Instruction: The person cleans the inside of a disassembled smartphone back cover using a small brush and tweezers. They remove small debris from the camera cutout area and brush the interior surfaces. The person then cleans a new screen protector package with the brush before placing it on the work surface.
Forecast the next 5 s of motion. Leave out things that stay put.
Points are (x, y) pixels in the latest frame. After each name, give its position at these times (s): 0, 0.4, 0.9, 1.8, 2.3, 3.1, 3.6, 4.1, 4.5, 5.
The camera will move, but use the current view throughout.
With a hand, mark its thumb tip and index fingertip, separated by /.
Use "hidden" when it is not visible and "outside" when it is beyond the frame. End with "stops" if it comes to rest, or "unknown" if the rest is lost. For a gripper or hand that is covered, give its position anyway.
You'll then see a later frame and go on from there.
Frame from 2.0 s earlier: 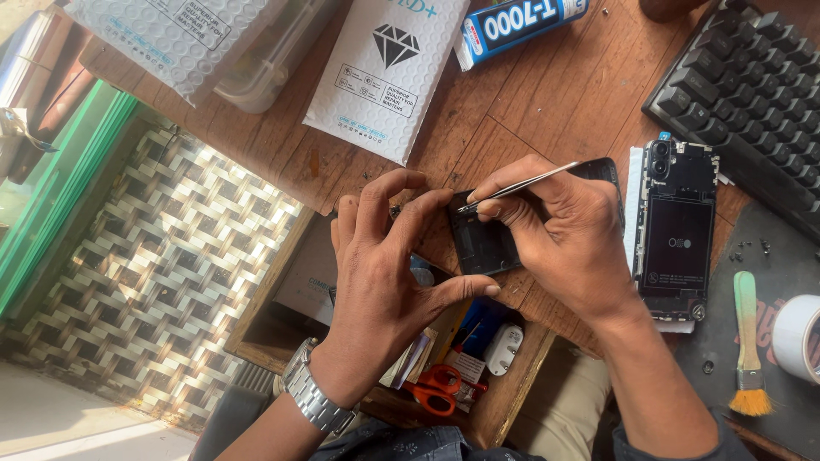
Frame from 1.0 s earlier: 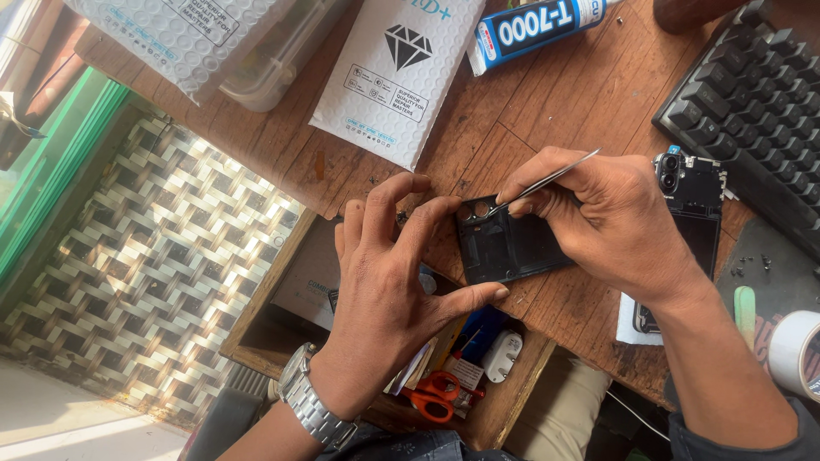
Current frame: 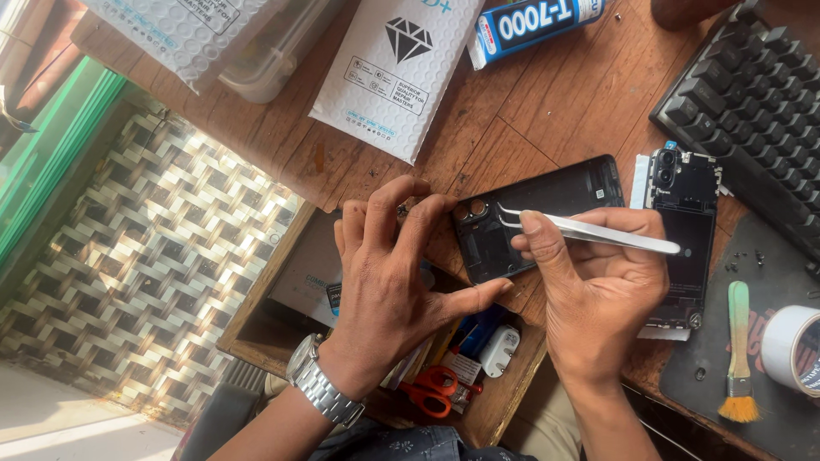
black phone back cover: (538, 209) (528, 205) (527, 209) (593, 256) stops
curved metal tweezers: (589, 232) (569, 212) (566, 204) (640, 277) (667, 292) (677, 339) (746, 309) (712, 275) (702, 267) (692, 298)
left hand: (502, 298)/(442, 208) (504, 305)/(441, 207) (502, 303)/(441, 209) (466, 254)/(494, 202) (554, 261)/(551, 241) (588, 258)/(568, 242) (590, 192)/(575, 187) (526, 141)/(524, 135) (560, 148)/(547, 137) (620, 204)/(610, 213)
right hand: (532, 219)/(568, 219) (514, 206)/(552, 203) (508, 202)/(546, 198) (588, 269)/(640, 258) (620, 282)/(650, 265) (661, 320)/(693, 321) (725, 281)/(765, 296) (695, 260)/(728, 260) (681, 256)/(716, 256) (670, 276)/(707, 285)

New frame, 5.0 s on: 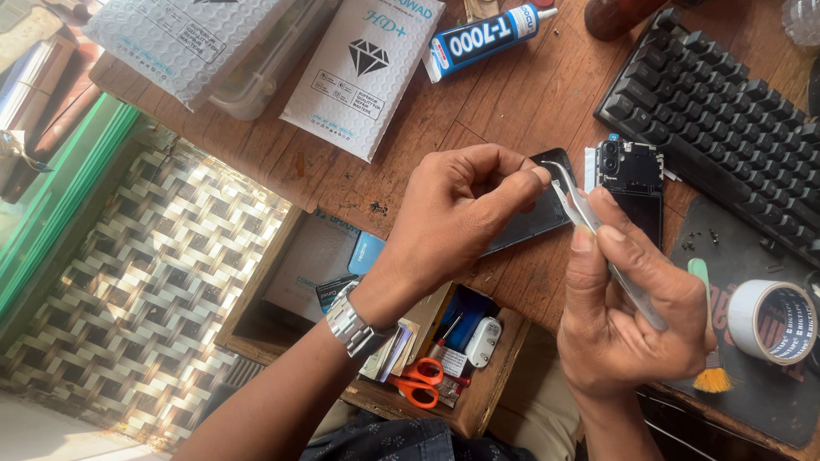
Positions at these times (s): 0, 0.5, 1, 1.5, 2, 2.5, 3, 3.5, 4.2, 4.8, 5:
curved metal tweezers: (607, 247) (661, 262) (600, 248) (566, 251) (553, 250) (559, 250) (550, 257) (549, 264) (546, 267) (555, 268) (565, 263)
left hand: (541, 175)/(541, 188) (564, 169)/(572, 179) (560, 174)/(573, 166) (553, 218)/(559, 217) (546, 213)/(554, 219) (549, 222)/(555, 207) (534, 215)/(539, 221) (487, 166)/(483, 188) (459, 131)/(466, 73) (519, 231)/(515, 215) (524, 230)/(511, 211)
right hand: (588, 231)/(617, 235) (639, 243)/(670, 246) (583, 241)/(618, 233) (539, 252)/(580, 256) (520, 255)/(576, 257) (538, 247)/(595, 255) (531, 249)/(594, 247) (536, 266)/(611, 263) (531, 251)/(599, 234) (541, 259)/(606, 246) (561, 240)/(618, 242)

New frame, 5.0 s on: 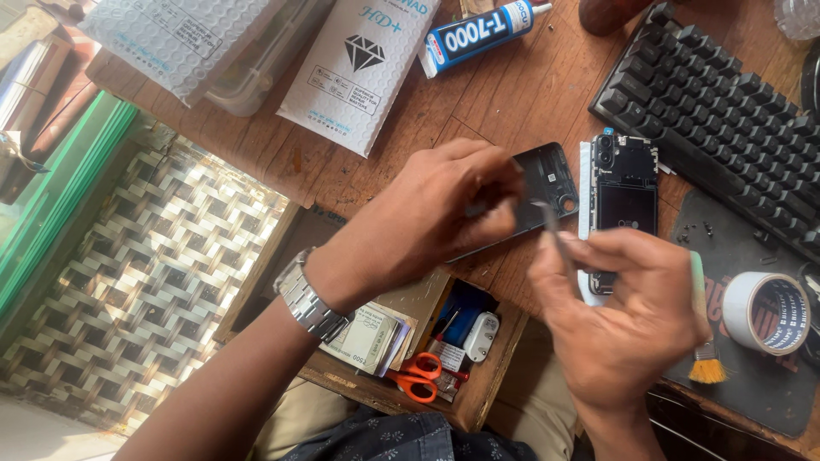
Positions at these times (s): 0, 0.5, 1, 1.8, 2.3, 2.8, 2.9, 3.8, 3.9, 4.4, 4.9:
black phone back cover: (538, 187) (538, 187) (538, 187) (538, 187) (498, 208) (483, 215) (486, 217) (479, 220) (480, 220) (472, 224) (472, 224)
curved metal tweezers: (560, 247) (570, 216) (583, 248) (586, 240) (619, 244) (558, 198) (558, 186) (553, 152) (544, 150) (498, 148) (506, 143)
left hand: (519, 214)/(506, 196) (418, 45)/(394, 67) (410, 85)/(416, 53) (461, 280)/(413, 143) (460, 284)/(421, 193) (448, 288)/(420, 188) (447, 290)/(421, 191) (445, 291)/(414, 199) stops
right hand: (556, 224)/(612, 225) (583, 217)/(622, 204) (589, 215)/(598, 206) (577, 239)/(601, 217) (618, 239)/(658, 211) (534, 197)/(591, 163) (529, 200)/(560, 174) (519, 161)/(532, 157) (511, 159)/(522, 156) (470, 157)/(478, 153) (480, 154)/(489, 154)

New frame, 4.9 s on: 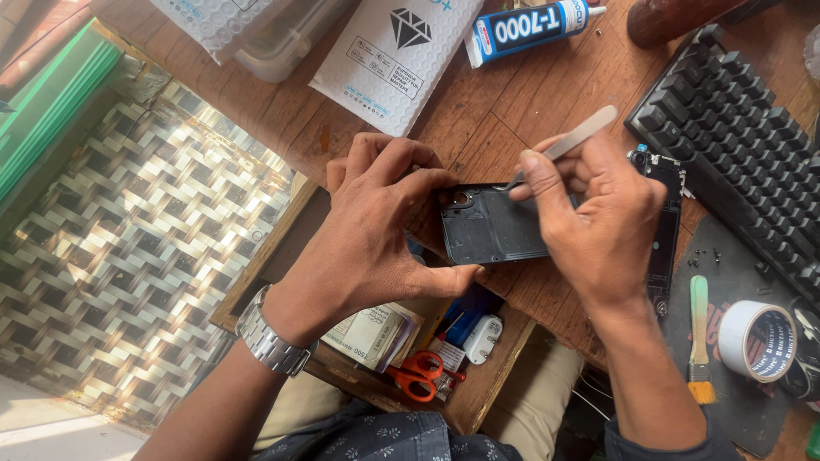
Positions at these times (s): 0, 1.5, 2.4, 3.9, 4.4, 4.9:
black phone back cover: (515, 225) (503, 217) (523, 216) (517, 212) (514, 233) (525, 247)
curved metal tweezers: (559, 147) (670, 162) (631, 165) (601, 124) (663, 170) (579, 142)
left hand: (477, 291)/(448, 190) (456, 291)/(429, 196) (526, 273)/(486, 202) (527, 261)/(479, 192) (502, 207)/(478, 153) (509, 224)/(477, 147)
right hand: (530, 155)/(538, 156) (640, 154)/(645, 155) (600, 155)/(609, 158) (565, 126)/(576, 129) (631, 161)/(636, 161) (544, 140)/(556, 139)

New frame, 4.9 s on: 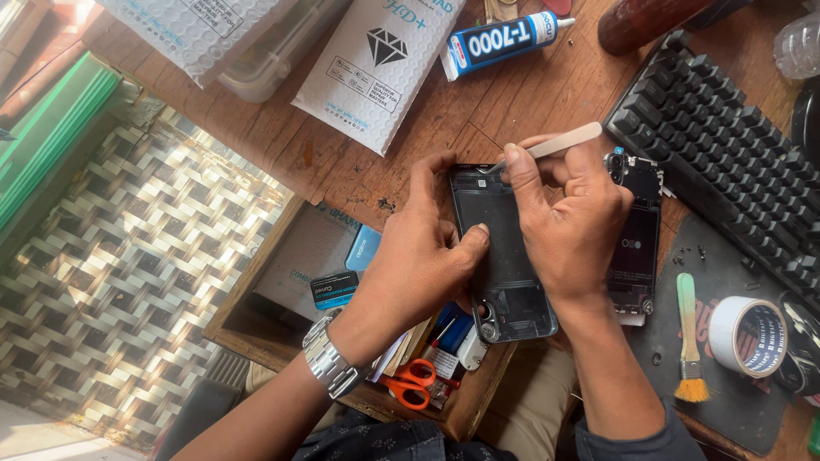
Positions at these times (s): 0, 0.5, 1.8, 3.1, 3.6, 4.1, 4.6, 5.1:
black phone back cover: (502, 252) (495, 252) (499, 259) (495, 252) (490, 251) (487, 246) (485, 251) (489, 243)
curved metal tweezers: (545, 149) (549, 137) (536, 143) (567, 161) (541, 148) (557, 206) (558, 251) (586, 292)
left hand: (482, 231)/(449, 157) (471, 230)/(447, 161) (473, 231)/(436, 171) (470, 228)/(427, 176) (471, 229)/(444, 173) stops
right hand: (511, 149)/(524, 147) (511, 134)/(525, 135) (507, 149)/(519, 148) (537, 156)/(548, 156) (510, 144)/(521, 154) (528, 195)/(541, 204) (531, 234)/(546, 234) (558, 272)/(569, 279)

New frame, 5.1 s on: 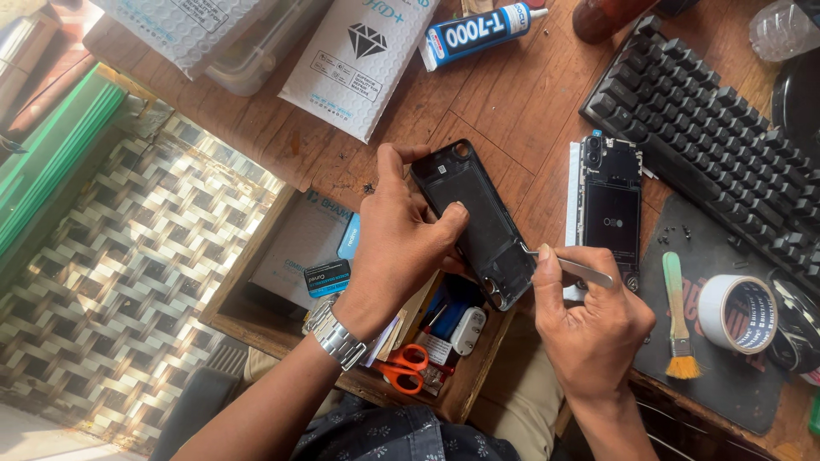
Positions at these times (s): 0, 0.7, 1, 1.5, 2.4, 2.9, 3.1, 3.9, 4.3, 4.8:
black phone back cover: (475, 224) (478, 220) (484, 220) (492, 225) (493, 237) (485, 245) (484, 244) (489, 248) (488, 246) (490, 241)
curved metal tweezers: (570, 266) (611, 267) (794, 294) (722, 290) (699, 285) stops
small green-handled brush: (678, 315) (678, 315) (678, 315) (678, 315) (786, 281) (498, 166) (555, 136) (550, 143) (542, 164) (558, 165)
left hand: (456, 207)/(423, 158) (461, 204)/(430, 153) (470, 205)/(439, 148) (479, 210)/(448, 149) (477, 201)/(437, 172) (465, 205)/(436, 189) stops
right hand: (544, 249)/(555, 256) (590, 252)/(597, 258) (781, 283)/(789, 289) (716, 290)/(735, 279) (770, 280)/(798, 273) (487, 166)/(493, 159) (541, 128)/(549, 121) (535, 140)/(550, 127) (534, 166)/(536, 153) (546, 168)/(555, 161)

